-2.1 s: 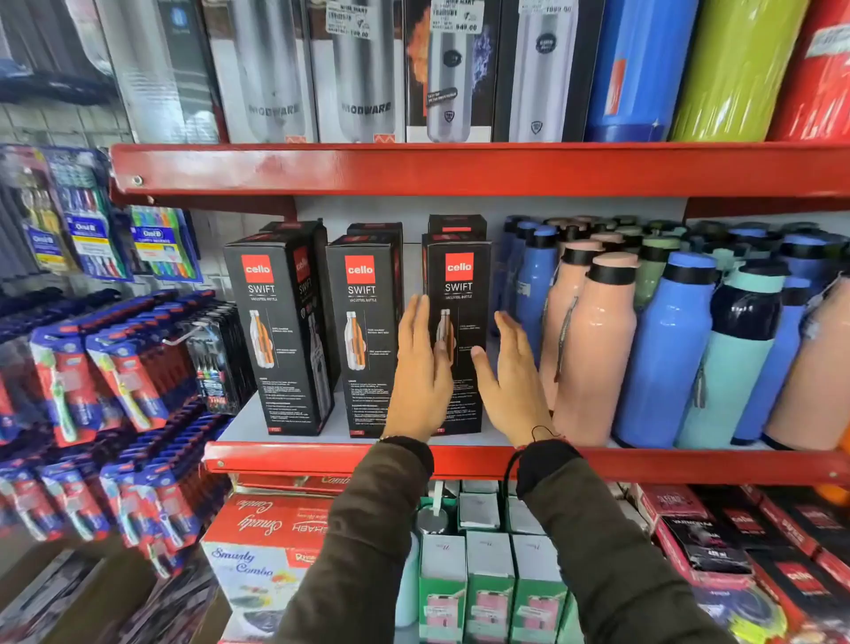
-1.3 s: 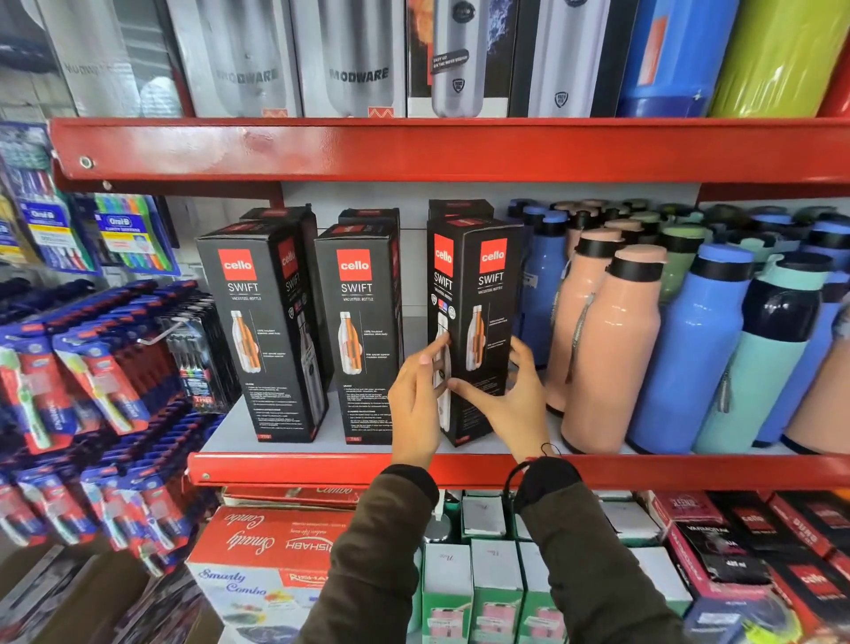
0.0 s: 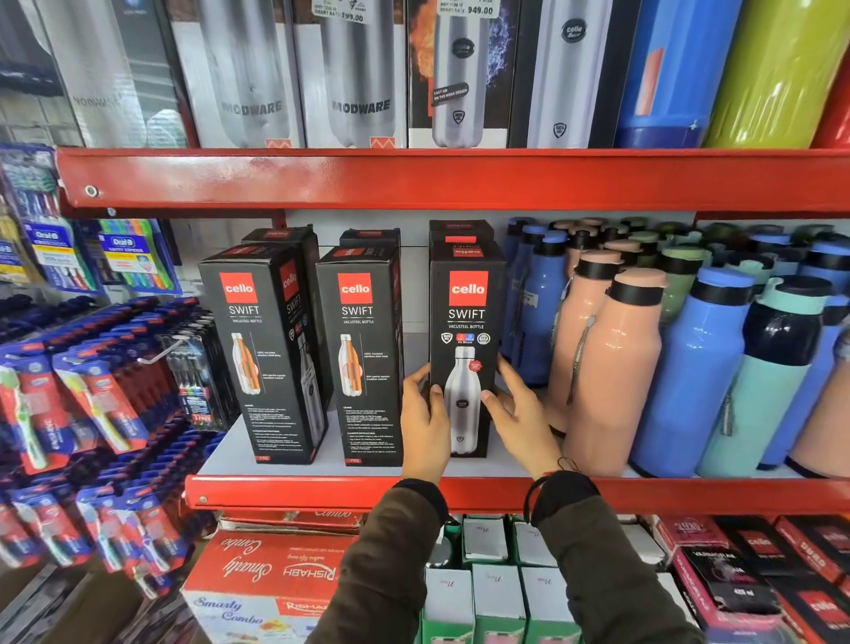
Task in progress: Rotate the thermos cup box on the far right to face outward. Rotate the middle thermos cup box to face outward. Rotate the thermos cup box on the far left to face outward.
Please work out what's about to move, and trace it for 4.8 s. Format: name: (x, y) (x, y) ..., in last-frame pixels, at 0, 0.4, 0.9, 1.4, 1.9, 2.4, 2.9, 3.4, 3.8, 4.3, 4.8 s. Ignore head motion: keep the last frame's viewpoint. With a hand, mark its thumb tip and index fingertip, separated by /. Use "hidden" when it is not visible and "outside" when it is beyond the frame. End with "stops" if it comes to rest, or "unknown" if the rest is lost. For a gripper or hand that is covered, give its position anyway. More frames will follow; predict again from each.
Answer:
left hand: (433, 389)/(430, 369) (431, 386)/(429, 362) (381, 385)/(377, 355) (323, 380)/(337, 366) (300, 387)/(331, 376) (320, 387)/(327, 366) (330, 398)/(331, 377) (333, 398)/(333, 373) (271, 392)/(261, 362) (209, 394)/(241, 376) (192, 398)/(229, 386)
right hand: (484, 395)/(492, 354) (488, 393)/(491, 362) (451, 393)/(452, 376) (380, 407)/(396, 381) (338, 407)/(396, 366) (355, 411)/(397, 350) (385, 405)/(393, 360) (390, 405)/(397, 375) (340, 388)/(346, 379) (278, 421)/(295, 383) (226, 406)/(298, 369)

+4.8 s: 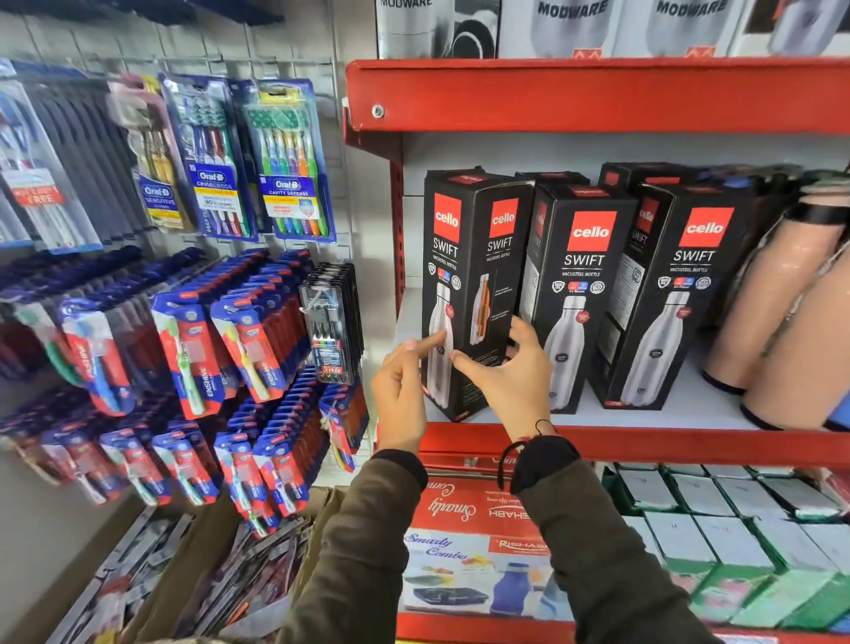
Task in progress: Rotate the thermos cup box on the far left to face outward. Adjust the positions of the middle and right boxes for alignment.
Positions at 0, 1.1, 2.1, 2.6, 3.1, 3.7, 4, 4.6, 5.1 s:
black Cello Swift thermos box: (473, 295) (462, 301) (462, 311) stops
left hand: (409, 343)/(437, 333) (427, 343)/(427, 325) (432, 362)/(432, 346) (540, 363)/(542, 327) (533, 348)/(523, 331) (541, 369)/(529, 350) (554, 378)/(527, 351) (647, 358)/(615, 333) (639, 368)/(616, 352)
right hand: (449, 352)/(498, 318) (480, 351)/(489, 315) (493, 365)/(493, 344) (595, 356)/(610, 329) (591, 356)/(590, 340) (601, 375)/(599, 355) (623, 374)/(622, 356) (678, 359)/(671, 342) (698, 375)/(687, 356)

